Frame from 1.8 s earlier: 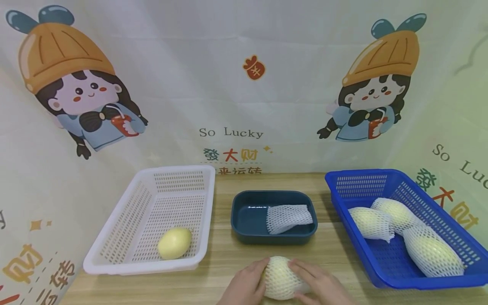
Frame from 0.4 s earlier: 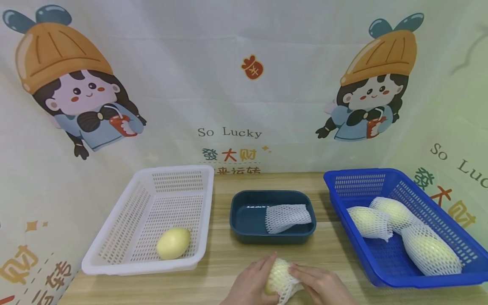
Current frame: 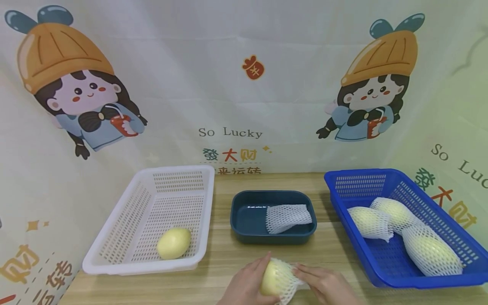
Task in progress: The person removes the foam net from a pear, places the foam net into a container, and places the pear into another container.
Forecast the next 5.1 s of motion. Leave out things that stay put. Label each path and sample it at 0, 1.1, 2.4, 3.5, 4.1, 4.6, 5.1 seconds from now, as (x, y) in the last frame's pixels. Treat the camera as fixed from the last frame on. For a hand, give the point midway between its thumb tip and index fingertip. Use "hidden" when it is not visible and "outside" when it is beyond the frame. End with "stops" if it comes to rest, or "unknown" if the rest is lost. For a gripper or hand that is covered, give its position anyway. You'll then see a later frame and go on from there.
yellow pear: (274, 278) (232, 258) (151, 228) (135, 241) (135, 246) (137, 248) (139, 248)
white foam net: (287, 281) (290, 259) (294, 221) (280, 214) (275, 218) (277, 221) (280, 224)
left hand: (267, 265) (228, 248) (152, 219) (135, 234) (137, 238) stops
right hand: (289, 268) (297, 248) (296, 215) (276, 205) (270, 209) (272, 214) (271, 219)

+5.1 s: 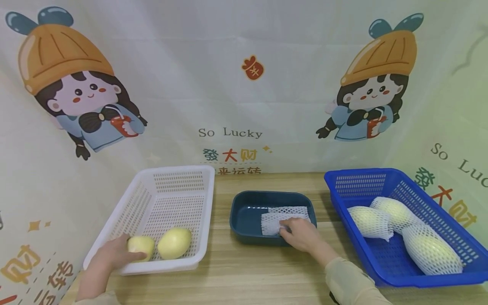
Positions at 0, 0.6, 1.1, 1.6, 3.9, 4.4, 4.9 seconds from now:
yellow pear: (432, 252) (432, 252) (432, 252) (432, 252) hidden (423, 246) (423, 246)
white foam net: (432, 249) (432, 249) (432, 249) (432, 249) hidden (420, 243) (420, 243)

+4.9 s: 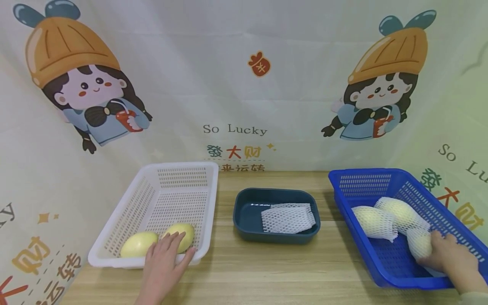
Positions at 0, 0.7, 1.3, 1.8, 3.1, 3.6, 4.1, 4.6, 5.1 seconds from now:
yellow pear: (427, 247) (408, 219) (338, 229) (294, 262) (286, 272) (286, 271) (288, 271) stops
white foam net: (425, 245) (406, 215) (335, 226) (291, 259) (283, 270) (283, 269) (287, 270) (289, 269) (291, 269)
right hand: (407, 243) (391, 216) (327, 224) (287, 254) (279, 261) (280, 260) (280, 261) (284, 261) (284, 264)

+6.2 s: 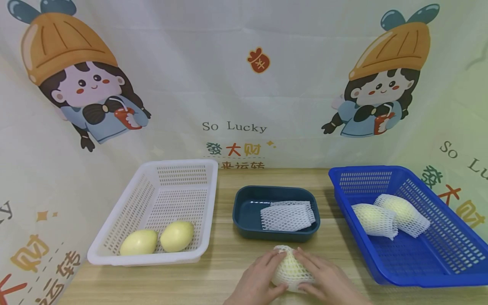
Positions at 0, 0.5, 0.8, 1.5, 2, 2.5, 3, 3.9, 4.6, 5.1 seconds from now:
yellow pear: (291, 269) (290, 268) (288, 268) (285, 270) (285, 271) (282, 270) (276, 271) (255, 260) (211, 221) (185, 209)
white foam net: (292, 269) (292, 269) (291, 268) (289, 273) (289, 272) (289, 273) (291, 272) (301, 265) (297, 251) (297, 245)
left hand: (277, 259) (276, 253) (265, 248) (269, 258) (271, 260) (270, 260) (271, 260) (251, 249) (210, 215) (184, 203)
right hand: (286, 260) (290, 262) (290, 261) (287, 261) (291, 261) (294, 259) (297, 258) (305, 250) (304, 236) (303, 231)

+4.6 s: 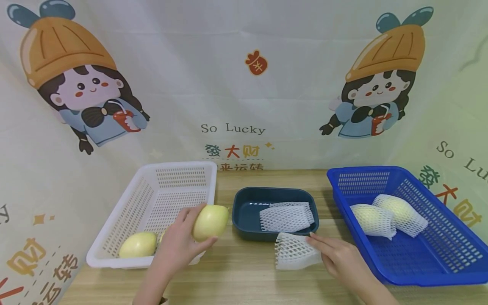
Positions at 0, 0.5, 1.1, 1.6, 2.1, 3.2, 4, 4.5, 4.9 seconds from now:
yellow pear: (210, 223) (184, 210) (178, 211) (176, 212) (179, 209) (180, 216) (178, 219) stops
white foam net: (297, 252) (296, 245) (295, 214) (291, 200) (287, 200) (283, 202) (282, 207) (290, 213) (291, 215)
left hand: (209, 216) (183, 204) (177, 204) (175, 205) (179, 203) (178, 211) stops
right hand: (303, 236) (302, 231) (303, 206) (297, 194) (291, 194) (288, 192) (283, 199) (274, 212) (275, 218)

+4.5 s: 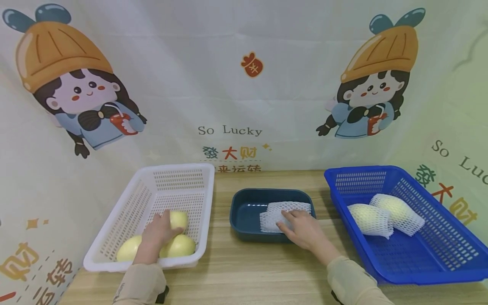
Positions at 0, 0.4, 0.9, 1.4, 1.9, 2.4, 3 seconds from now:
yellow pear: (175, 222) (176, 223) (175, 222) (174, 222) (169, 220) (152, 223) (152, 223)
left hand: (174, 215) (174, 215) (173, 215) (174, 213) (175, 210) (180, 207) (197, 224)
right hand: (272, 213) (273, 219) (273, 213) (293, 194) (338, 182) (352, 180) (359, 193)

